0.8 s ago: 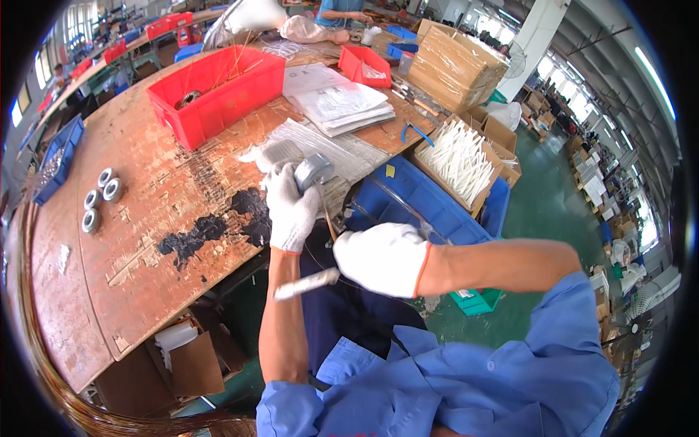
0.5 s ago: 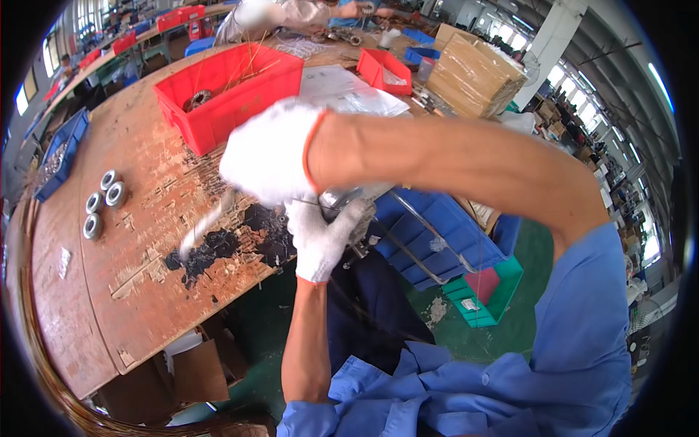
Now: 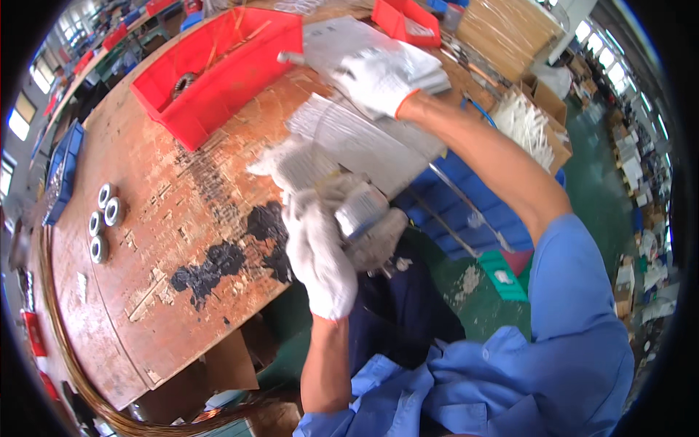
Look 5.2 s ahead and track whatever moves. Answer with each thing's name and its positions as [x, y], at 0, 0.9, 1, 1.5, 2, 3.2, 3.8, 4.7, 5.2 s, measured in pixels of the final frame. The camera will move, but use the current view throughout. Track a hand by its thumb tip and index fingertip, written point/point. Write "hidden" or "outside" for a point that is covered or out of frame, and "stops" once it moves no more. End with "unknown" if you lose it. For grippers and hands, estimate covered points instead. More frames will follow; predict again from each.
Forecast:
metal hook tool wrapped in white tape: [313, 63] [391, 205] [404, 215] [401, 322] [368, 235] [468, 368] [477, 237] [379, 314] [363, 222]
long strand of copper wire: hidden [417, 183] [418, 179] [413, 149] [399, 159] [378, 261] [404, 277] [236, 401] [205, 340]
left hand: [313, 208]/[338, 205] [263, 168]/[283, 158] [269, 166]/[289, 158] [318, 154]/[310, 157] [349, 138]/[338, 144] [124, 111]/[142, 110] [311, 214]/[322, 182] [173, 202]/[235, 161] [227, 85]/[289, 68]
right hand: [343, 77]/[347, 72] [370, 252]/[379, 252] [375, 251]/[381, 254] [414, 349]/[400, 346] [388, 271]/[398, 262] [484, 386]/[490, 381] [469, 274]/[469, 270] [398, 373]/[389, 348] [384, 269]/[391, 261]

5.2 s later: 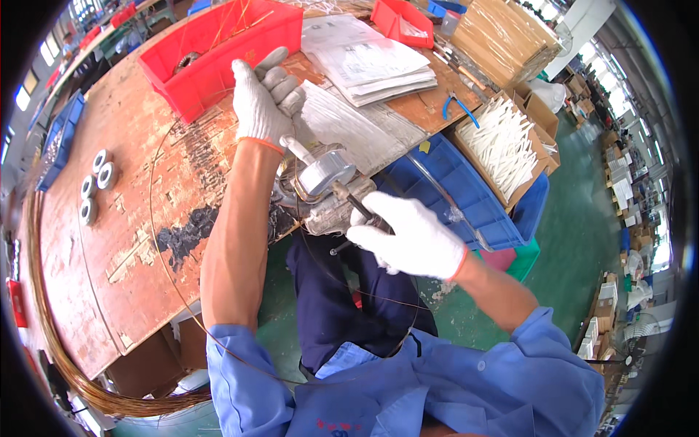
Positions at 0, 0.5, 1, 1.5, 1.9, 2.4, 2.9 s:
metal hook tool wrapped in white tape: [340, 190] [434, 346] outside [352, 205] [432, 420] [353, 224] [429, 357]
long strand of copper wire: [180, 295] [379, 309] [336, 279] [144, 336] [388, 365] [163, 354] [383, 323]
left hand: [232, 60]/[288, 51] [61, 127]/[102, 122] [162, 98]/[236, 77] [225, 62]/[260, 68] [254, 141]/[203, 105] [205, 64]/[253, 65] [178, 113]/[155, 112]
right hand: [356, 235]/[365, 231] [457, 385]/[457, 379] outside [367, 242]/[379, 246] [468, 433]/[462, 429] [370, 272]/[360, 291] [453, 387]/[453, 396]

